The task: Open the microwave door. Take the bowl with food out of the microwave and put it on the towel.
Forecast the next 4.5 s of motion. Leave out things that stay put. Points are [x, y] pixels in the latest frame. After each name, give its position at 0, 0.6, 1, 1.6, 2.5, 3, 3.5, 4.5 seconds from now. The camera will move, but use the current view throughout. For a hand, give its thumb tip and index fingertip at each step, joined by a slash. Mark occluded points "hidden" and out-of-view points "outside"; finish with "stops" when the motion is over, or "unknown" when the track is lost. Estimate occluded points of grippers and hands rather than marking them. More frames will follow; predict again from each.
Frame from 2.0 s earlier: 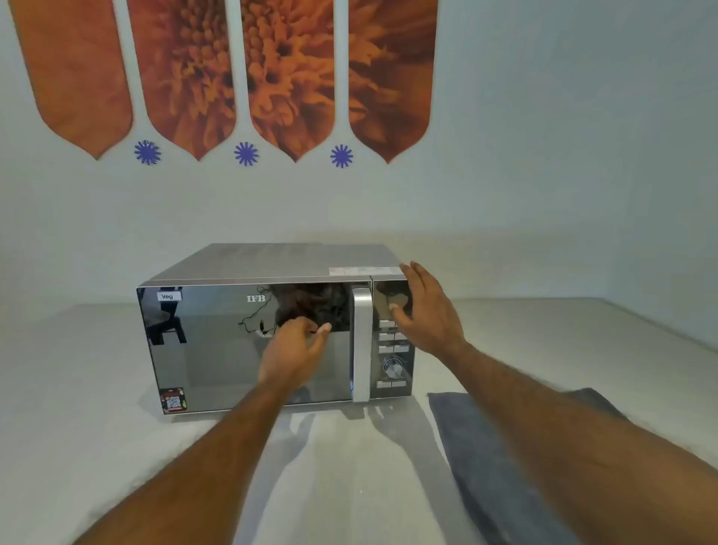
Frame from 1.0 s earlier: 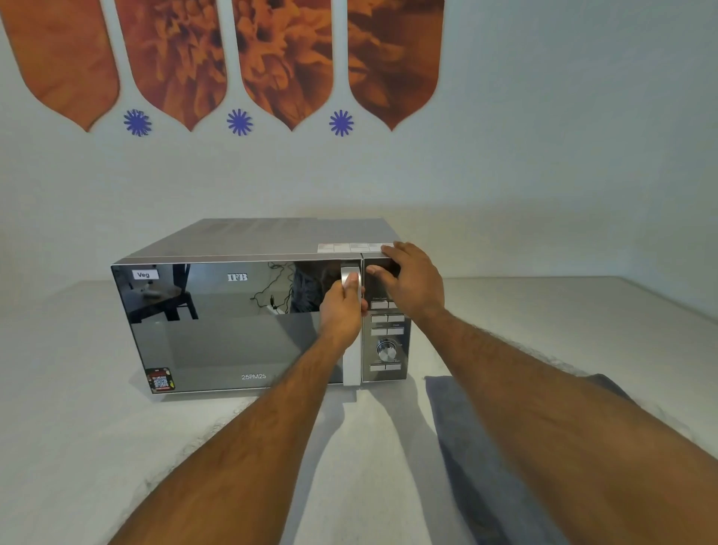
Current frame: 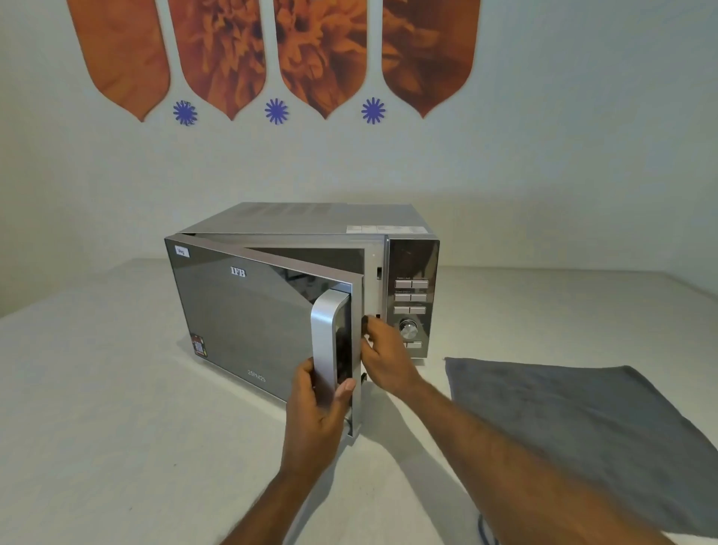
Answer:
mirrored microwave door with silver handle: [258, 324] [242, 342] [207, 346] stops
small glass bowl with orange food: hidden [306, 289] [306, 289] [306, 289] [306, 289] [304, 289] [310, 300] [461, 388]
left hand: [351, 382]/[331, 363] [392, 456]/[396, 449] [367, 387]/[355, 370] [314, 329]/[296, 327] [293, 279]/[288, 284] [290, 295]/[290, 289] [294, 303]/[282, 300] [435, 382]/[440, 375]
right hand: [350, 332]/[342, 333] [330, 376]/[325, 373] [356, 344]/[353, 348] [329, 311]/[332, 308] [320, 274]/[329, 275] [316, 281]/[309, 286] [324, 297]/[321, 287] [486, 392]/[479, 382]

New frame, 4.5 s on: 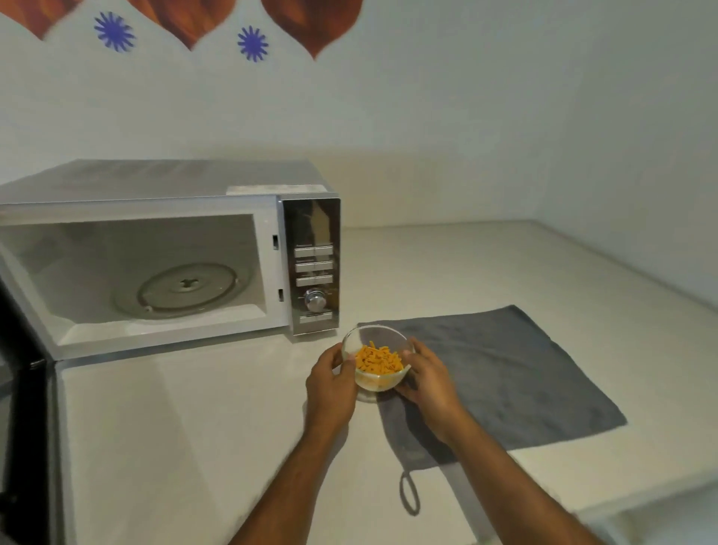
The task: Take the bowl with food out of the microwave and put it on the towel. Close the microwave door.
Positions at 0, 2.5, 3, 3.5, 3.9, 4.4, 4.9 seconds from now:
mirrored microwave door with silver handle: [20, 416] outside [69, 359] [123, 313] [129, 295] [146, 291] [145, 288]
small glass bowl with orange food: [377, 358] [461, 357] [461, 357] [461, 357] [461, 357] [461, 357] hidden
right hand: [402, 354]/[395, 346] outside [135, 350]/[129, 304] [258, 256]/[247, 225] [261, 243]/[263, 202] [277, 208]/[294, 192] [277, 201]/[294, 193]

